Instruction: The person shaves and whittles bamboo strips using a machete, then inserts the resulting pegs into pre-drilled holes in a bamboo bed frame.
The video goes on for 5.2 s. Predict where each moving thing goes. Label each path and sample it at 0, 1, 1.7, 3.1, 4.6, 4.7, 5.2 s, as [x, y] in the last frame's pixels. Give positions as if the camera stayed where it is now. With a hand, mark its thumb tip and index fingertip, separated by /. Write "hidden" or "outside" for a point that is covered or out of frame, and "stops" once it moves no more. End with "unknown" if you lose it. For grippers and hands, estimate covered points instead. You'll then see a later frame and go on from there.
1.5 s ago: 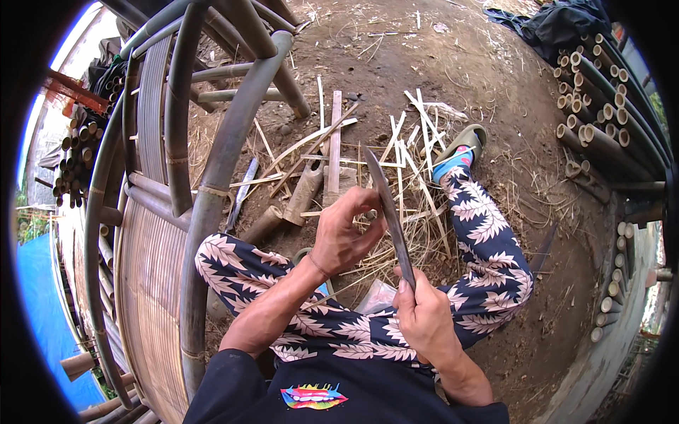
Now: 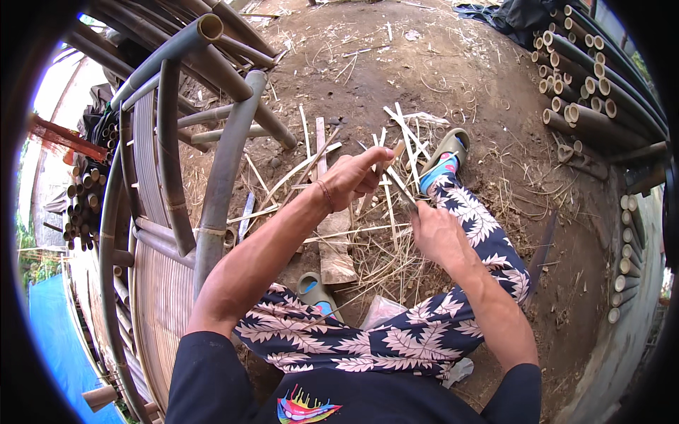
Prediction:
machete with wooden handle: [401, 189] [355, 226] hidden [341, 224] [354, 199] [366, 164] [360, 204]
pale bamboo strip: [386, 164] [282, 197] [275, 219] [285, 254] [327, 244] [332, 254] [304, 313]
left hand: [389, 154]/[382, 177] [252, 190]/[279, 198] [230, 241]/[257, 249] [258, 287]/[250, 247] [313, 313]/[320, 292] [313, 329]/[319, 308] [329, 270]/[313, 248]
right hand: [416, 215]/[420, 218] [358, 240]/[373, 248] [333, 251]/[341, 252] [357, 244]/[366, 245] [358, 214]/[391, 211] [381, 183]/[406, 193] [336, 216]/[342, 233]

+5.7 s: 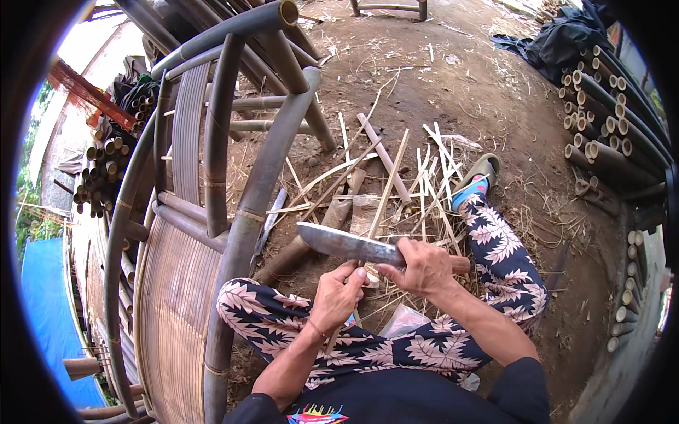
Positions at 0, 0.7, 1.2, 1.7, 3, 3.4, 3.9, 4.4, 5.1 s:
machete with wooden handle: [373, 251] [394, 196] [428, 201] [414, 206] [446, 226] [414, 161] [420, 165] [384, 231] [410, 198]
pale bamboo strip: [372, 231] [378, 248] [136, 155] [141, 135] hidden hidden hidden hidden hidden
narrow brown bamboo strip: [342, 178] [342, 178] hidden hidden [351, 169] [384, 146] [391, 227] [380, 180] [313, 226]
left hand: [363, 270]/[370, 266] [362, 291]/[368, 273] [144, 170]/[150, 158] [142, 143]/[158, 150] [324, 206]/[322, 204] [379, 185]/[384, 185] [369, 293]/[371, 283] [368, 239]/[375, 223] [363, 217]/[354, 209]
right hand: [378, 267]/[406, 253] [405, 226]/[426, 230] [432, 205]/[432, 228] [425, 228]/[423, 246] [441, 243]/[446, 240] [422, 185]/[435, 185] [429, 185]/[442, 202] [392, 246]/[411, 242] [395, 225]/[396, 241]

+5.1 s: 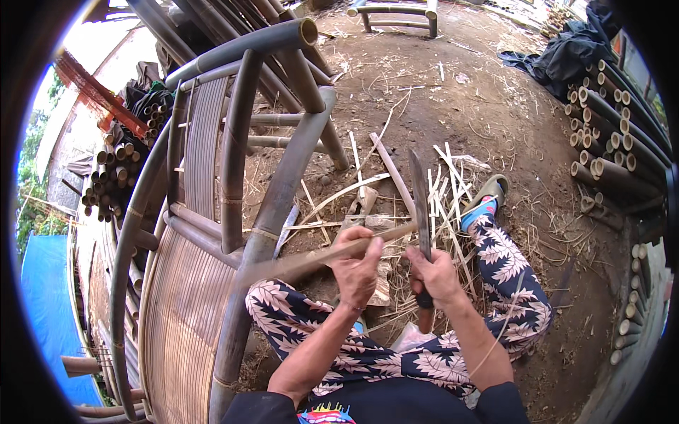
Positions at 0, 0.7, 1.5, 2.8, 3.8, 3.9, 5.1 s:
machete with wooden handle: [423, 223] [386, 271] [403, 242] [466, 269] [432, 266] [433, 265] [430, 221]
narrow brown bamboo strip: [334, 252] [387, 233] [395, 250] [398, 203] [415, 254] [416, 251] hidden
left hand: [377, 241]/[369, 233] [372, 287]/[376, 280] [383, 291]/[387, 271] [397, 209]/[399, 193] [421, 260]/[415, 241] [420, 257]/[413, 239] [439, 158]/[422, 165]
right hand: [408, 248]/[409, 264] [392, 286]/[417, 277] [409, 265]/[430, 265] [463, 283]/[455, 285] [438, 308]/[433, 300] [439, 305]/[435, 298] [432, 234]/[435, 246]

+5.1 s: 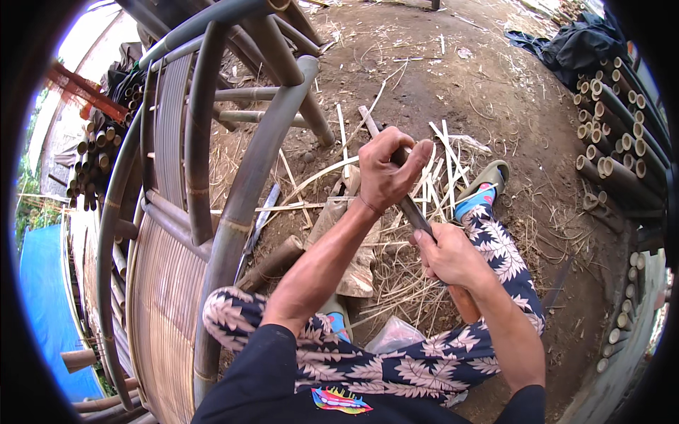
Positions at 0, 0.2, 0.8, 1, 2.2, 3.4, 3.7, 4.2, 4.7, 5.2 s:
machete with wooden handle: [416, 217] [421, 199] [367, 265] [370, 254] [398, 240] [408, 258] [412, 255] [433, 251] [457, 234] [480, 241]
narrow brown bamboo strip: hidden hidden [353, 195] [323, 197] [334, 209] [125, 137] [149, 139] hidden hidden hidden
wide pinkish bamboo slat: [373, 129] [373, 129] [373, 129] [373, 129] [373, 129] [373, 129] [373, 129] [373, 129] [374, 155] [392, 177]
long thin bamboo shaving: [377, 101] [377, 101] [377, 101] [377, 101] [377, 101] [377, 101] [377, 101] [377, 101] [377, 101] [382, 138]
left hand: [431, 145]/[409, 152] [415, 128]/[404, 143] [349, 135]/[348, 149] [284, 171]/[296, 187] [341, 204]/[339, 200] [126, 143]/[139, 141] [151, 153]/[153, 157] [280, 102]/[285, 104] [400, 177]/[394, 176] [399, 177]/[396, 170]
right hand: [418, 233]/[421, 246] [423, 212]/[431, 229] [379, 279]/[385, 289] [381, 270]/[387, 279] [398, 257]/[401, 263] [409, 284]/[412, 280] [412, 281]/[411, 285] [422, 270]/[421, 267] [450, 268]/[448, 260] [461, 280]/[461, 266]

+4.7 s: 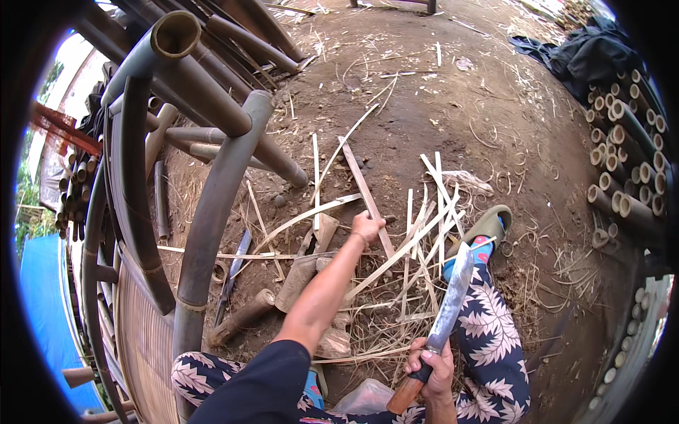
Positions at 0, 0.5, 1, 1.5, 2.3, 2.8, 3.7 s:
machete with wooden handle: [448, 313] [467, 343] [429, 380] [371, 389] [403, 393] [418, 360] [410, 341]
wide pinkish bamboo slat: [367, 198] [371, 246] [369, 331] [366, 362] [379, 375] [375, 331] [343, 306]
long thin bamboo shaving: [345, 143] [366, 196] [384, 339] [307, 365] [443, 411] [362, 392] [362, 392]
left hand: [397, 222]/[392, 219] [381, 252]/[381, 239] [362, 324]/[366, 303] [368, 355]/[363, 341] [485, 392]/[486, 328] [443, 317]/[415, 306] [329, 376]/[341, 360]
right hand: [431, 353]/[432, 340] [435, 381]/[439, 364] outside/[410, 401] outside/[387, 405] [396, 412]/[400, 397] [415, 384]/[424, 379] [412, 374]/[438, 346]

